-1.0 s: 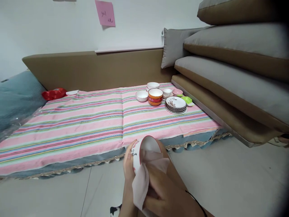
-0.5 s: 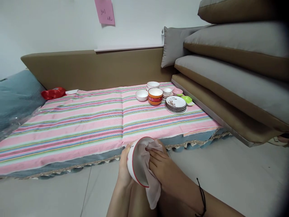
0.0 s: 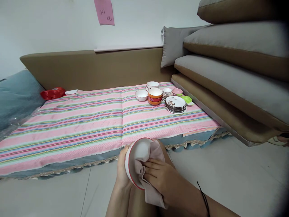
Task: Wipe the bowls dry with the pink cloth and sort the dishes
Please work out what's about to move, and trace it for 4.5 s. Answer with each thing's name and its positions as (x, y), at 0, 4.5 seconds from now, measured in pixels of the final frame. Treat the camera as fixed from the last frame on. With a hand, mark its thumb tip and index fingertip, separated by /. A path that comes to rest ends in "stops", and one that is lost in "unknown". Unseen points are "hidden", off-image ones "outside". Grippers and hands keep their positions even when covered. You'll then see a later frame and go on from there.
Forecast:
white floral bowl with red rim: (141, 162) (147, 145)
pink cloth: (151, 175) (156, 162)
right hand: (148, 188)/(139, 177) (156, 158)/(152, 152)

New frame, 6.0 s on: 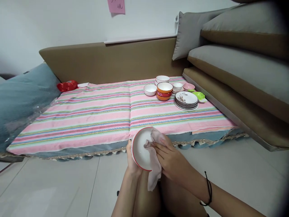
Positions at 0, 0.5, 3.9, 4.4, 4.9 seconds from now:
white floral bowl with red rim: (145, 148) (149, 139) (158, 143) (162, 141) (156, 135)
pink cloth: (155, 160) (158, 160) (162, 175) (182, 155) (165, 152)
left hand: (131, 138)/(143, 136) (144, 147)/(139, 130) (170, 168)/(143, 146) (170, 162)/(147, 148) (150, 142)/(146, 138)
right hand: (156, 162)/(147, 152) (156, 155)/(152, 150) (169, 141)/(157, 138) (178, 142)/(166, 132) (163, 149)/(171, 135)

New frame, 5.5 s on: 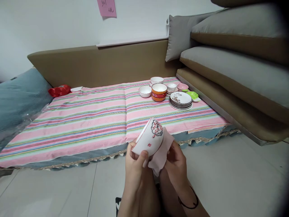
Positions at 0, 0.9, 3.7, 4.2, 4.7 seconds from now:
white floral bowl with red rim: (149, 138) (143, 134) (154, 130) (144, 110) (135, 87)
pink cloth: (162, 154) (159, 149) (161, 158) (154, 136) (155, 107)
left hand: (145, 148)/(139, 142) (131, 141)/(141, 132) (155, 145)/(146, 124) (140, 116)/(138, 113) (130, 92)/(130, 93)
right hand: (158, 153)/(163, 137) (154, 158)/(155, 144) (160, 128)/(158, 133) (152, 111)/(153, 117) (163, 95)/(162, 97)

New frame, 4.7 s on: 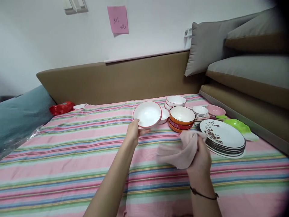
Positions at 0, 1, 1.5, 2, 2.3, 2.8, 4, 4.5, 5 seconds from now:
white floral bowl with red rim: (147, 115) (158, 107) (159, 110) (159, 112) stops
pink cloth: (183, 152) hidden hidden hidden (187, 153) (219, 201) (151, 145) (153, 145) (153, 146)
left hand: (140, 119)/(140, 119) (150, 109)/(148, 108) (150, 111)/(149, 111) (150, 109)/(149, 109) (166, 127)/(166, 128) (189, 204)/(191, 206) (147, 150)/(141, 140) (147, 151)/(144, 141) (147, 146)/(150, 146)

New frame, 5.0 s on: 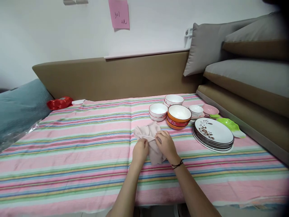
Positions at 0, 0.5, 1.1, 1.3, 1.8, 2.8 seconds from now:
left hand: (146, 141)/(149, 141) (137, 140)/(138, 138) (155, 149)/(136, 129) (156, 150)/(137, 129) (156, 153)/(137, 131) (158, 151)/(139, 130)
right hand: (155, 139)/(153, 140) (152, 144)/(150, 144) (155, 148)/(168, 128) (156, 147)/(169, 127) (155, 148)/(168, 127) (159, 148)/(171, 126)

